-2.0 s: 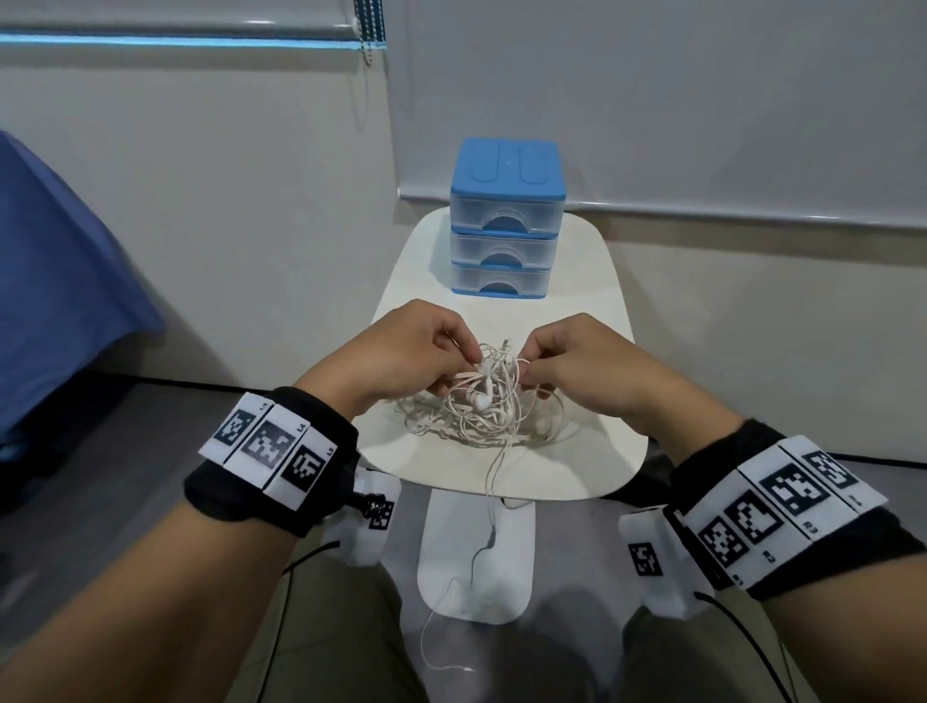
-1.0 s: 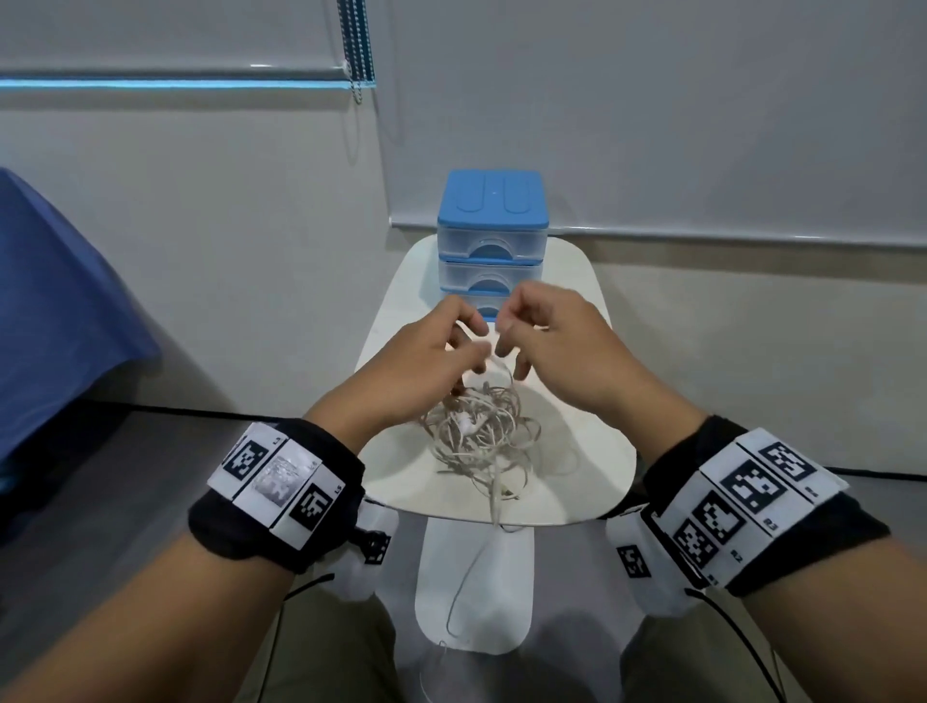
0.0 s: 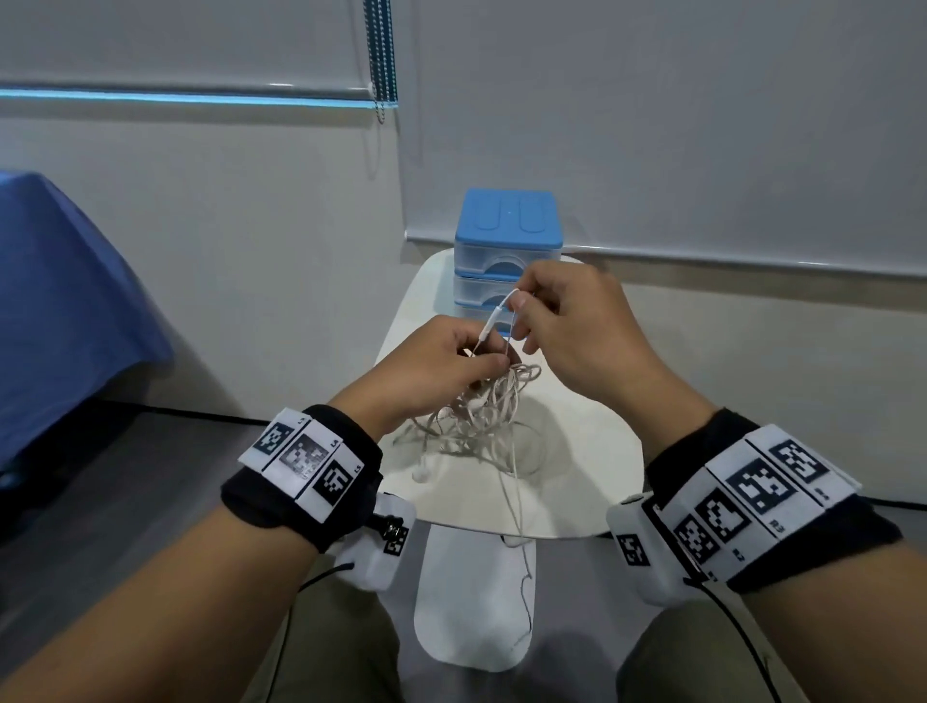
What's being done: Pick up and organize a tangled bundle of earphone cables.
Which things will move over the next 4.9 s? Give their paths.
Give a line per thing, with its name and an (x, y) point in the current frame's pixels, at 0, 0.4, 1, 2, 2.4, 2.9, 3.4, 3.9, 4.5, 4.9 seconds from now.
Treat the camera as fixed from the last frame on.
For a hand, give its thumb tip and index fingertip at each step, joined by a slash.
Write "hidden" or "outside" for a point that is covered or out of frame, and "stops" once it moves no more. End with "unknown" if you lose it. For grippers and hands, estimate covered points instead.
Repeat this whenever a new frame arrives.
tangled white earphone cables: (481, 407) (490, 403) (499, 406) (510, 413) (506, 408) (503, 418) (509, 425) (500, 426) (495, 420) (485, 413)
left hand: (502, 363)/(505, 372) (512, 386)/(500, 368) (502, 366)/(494, 388) (522, 286)/(524, 300) (541, 345)/(532, 349) (503, 233)/(525, 247) (535, 360)/(538, 375) (528, 317)/(532, 341) (523, 365)/(524, 385) (476, 279)/(489, 306)
right hand: (520, 294)/(518, 313) (557, 300)/(550, 313) (562, 298)/(549, 305) (516, 345)/(525, 363) (556, 189)/(559, 222) (506, 335)/(496, 340) (567, 68)/(544, 107) (535, 317)/(560, 333) (681, 174)/(683, 194) (596, 372)/(592, 386)

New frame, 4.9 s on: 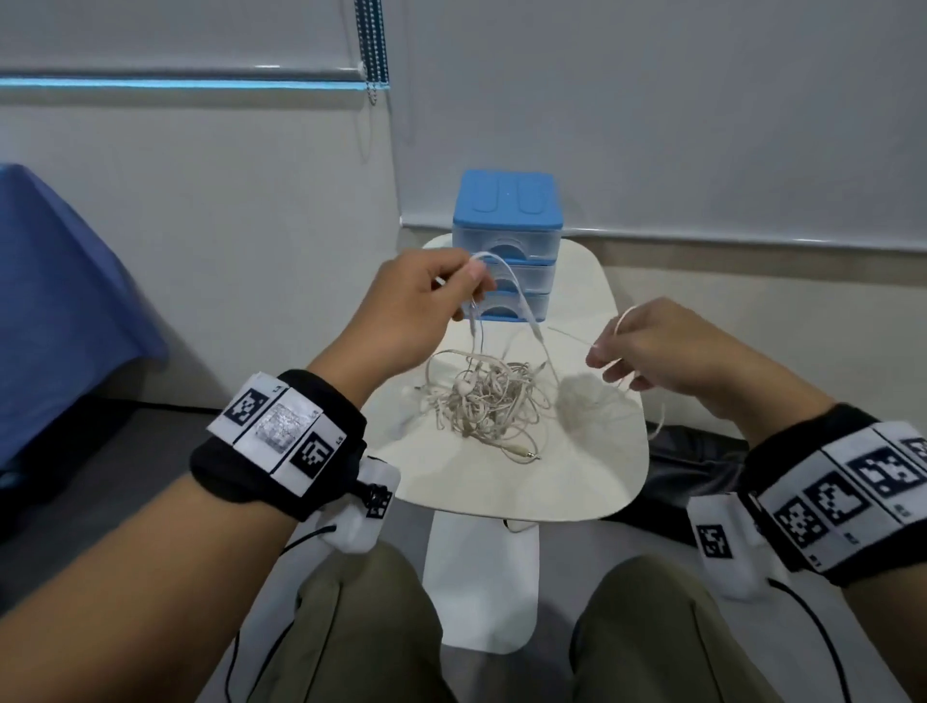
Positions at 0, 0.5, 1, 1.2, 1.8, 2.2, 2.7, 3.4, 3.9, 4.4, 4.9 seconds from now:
tangled white earphone cables: (488, 397) (494, 359) (502, 351) (483, 357) (440, 357) (446, 360) (431, 390) (438, 411) (440, 413) (462, 414) (478, 413)
left hand: (476, 260)/(490, 289) (516, 146)/(523, 185) (515, 333)/(518, 320) (486, 329)/(504, 313) (449, 265)/(456, 289) (460, 257)/(469, 284) (455, 294)/(460, 316) (476, 356)/(474, 362) (474, 360)/(476, 366) (497, 367)/(503, 373) (484, 394)/(493, 381)
right hand: (600, 354)/(596, 368) (495, 239)/(492, 265) (540, 155)/(524, 189) (598, 172)/(589, 198) (555, 342)/(582, 356) (568, 357)/(587, 373) (641, 235)/(636, 247) (488, 380)/(497, 363) (539, 336)/(536, 348) (516, 339)/(492, 303) (541, 351)/(541, 355)

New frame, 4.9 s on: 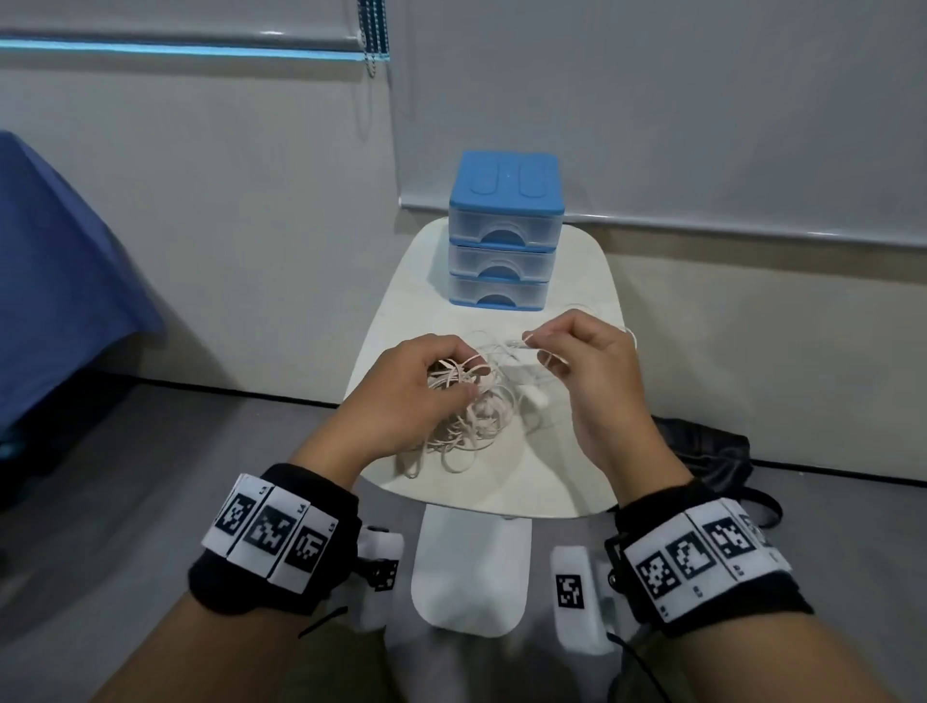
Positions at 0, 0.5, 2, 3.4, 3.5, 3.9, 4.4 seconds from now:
tangled white earphone cables: (468, 407) (483, 411) (481, 399) (510, 399) stops
left hand: (475, 387)/(484, 375) (482, 411)/(498, 375) (451, 340)/(448, 285) (503, 355)/(506, 349) (496, 351)/(510, 346) (503, 374)/(516, 334) (514, 347)/(525, 323)
right hand: (536, 344)/(535, 349) (556, 356)/(554, 360) (510, 361)/(508, 374) (538, 357)/(540, 367) (543, 354)/(544, 365) (537, 366)/(542, 377) (534, 359)/(543, 368)

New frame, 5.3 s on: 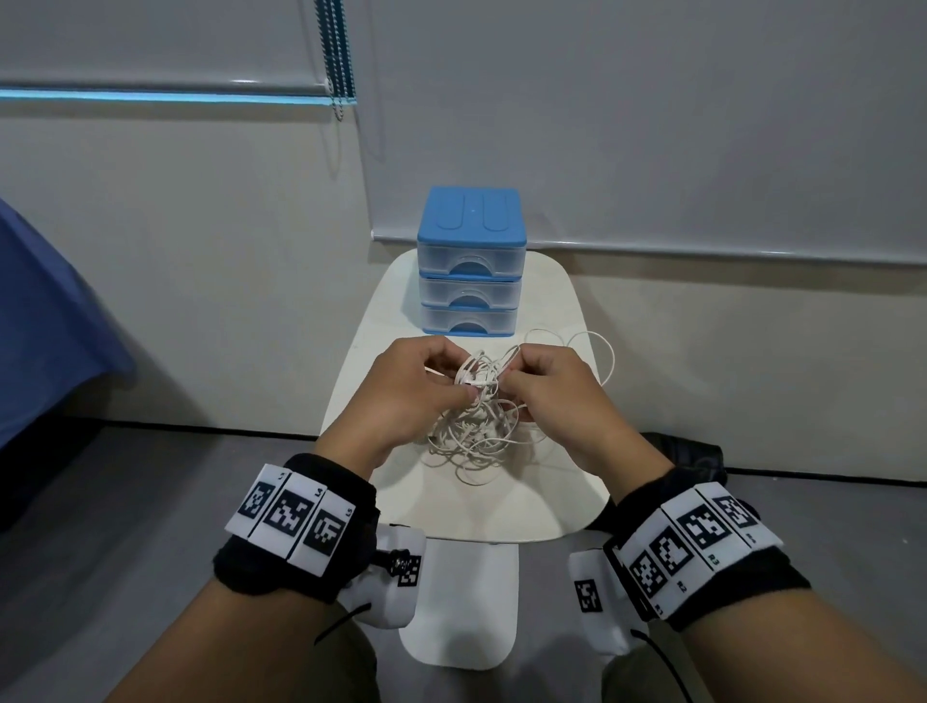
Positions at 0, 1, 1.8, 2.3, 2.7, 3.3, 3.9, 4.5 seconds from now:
tangled white earphone cables: (475, 417) (482, 418) (478, 422) (465, 430) (460, 423) (462, 430) (462, 408) (456, 411)
left hand: (475, 397)/(475, 372) (479, 395)/(496, 361) (476, 382)/(515, 350) (487, 391)/(483, 378) (473, 390)/(465, 377) (477, 393)/(466, 380) (448, 361)/(452, 364) (446, 351)/(445, 358)
right hand: (501, 384)/(503, 393) (503, 408)/(509, 400) (506, 395)/(504, 392) (517, 358)/(510, 369) (502, 356)/(495, 363) (488, 396)/(494, 391) (538, 322)/(533, 329) (517, 369)/(520, 379)

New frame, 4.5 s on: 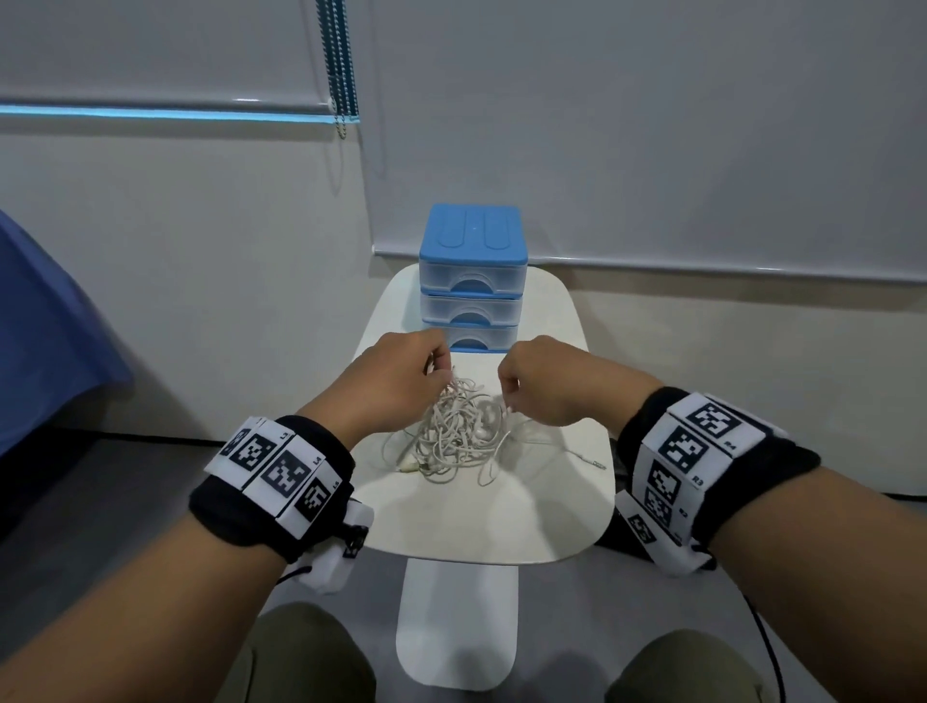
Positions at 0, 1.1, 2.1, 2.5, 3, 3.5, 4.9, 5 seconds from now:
tangled white earphone cables: (456, 429) (451, 419) (400, 390) (415, 374) (410, 364) (426, 369) (460, 391) (457, 394)
left hand: (446, 369)/(446, 377) (462, 446)/(451, 397) (384, 351)/(405, 349) (395, 338)/(425, 341) (386, 331)/(422, 330) (421, 294)/(417, 333) (458, 355)/(456, 358) (455, 354)/(451, 357)
right hand: (517, 387)/(520, 397) (496, 451)/(486, 433) (554, 288)/(546, 292) (506, 358)/(482, 325) (472, 352)/(476, 358) (485, 292)/(480, 318) (477, 355)/(480, 354) (473, 353)/(477, 354)

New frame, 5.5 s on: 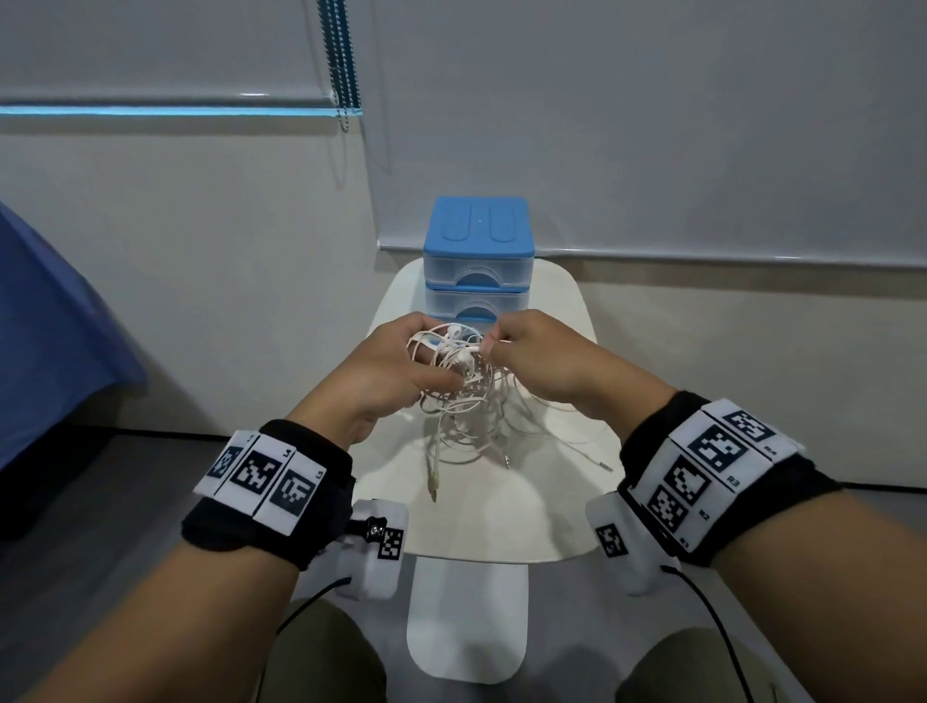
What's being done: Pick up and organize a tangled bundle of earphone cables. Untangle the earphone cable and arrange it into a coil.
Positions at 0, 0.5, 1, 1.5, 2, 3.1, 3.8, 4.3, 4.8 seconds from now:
tangled white earphone cables: (461, 384) (465, 399) (462, 389) (464, 383) (446, 388) (468, 416) (464, 420) (472, 427) (457, 427)
left hand: (460, 385)/(458, 339) (449, 371)/(472, 342) (452, 364)/(476, 351) (456, 372)/(471, 346) (446, 333)/(456, 347) (455, 344)/(466, 365) (451, 413)/(451, 368) (462, 418)/(473, 369) (421, 399)/(430, 398)
right hand: (486, 346)/(489, 366) (485, 350)/(499, 369) (467, 328)/(467, 348) (479, 304)/(483, 320) (489, 311)/(500, 333) (489, 343)/(506, 355) (541, 329)/(537, 335) (525, 390)/(522, 393) (596, 342)/(585, 341)

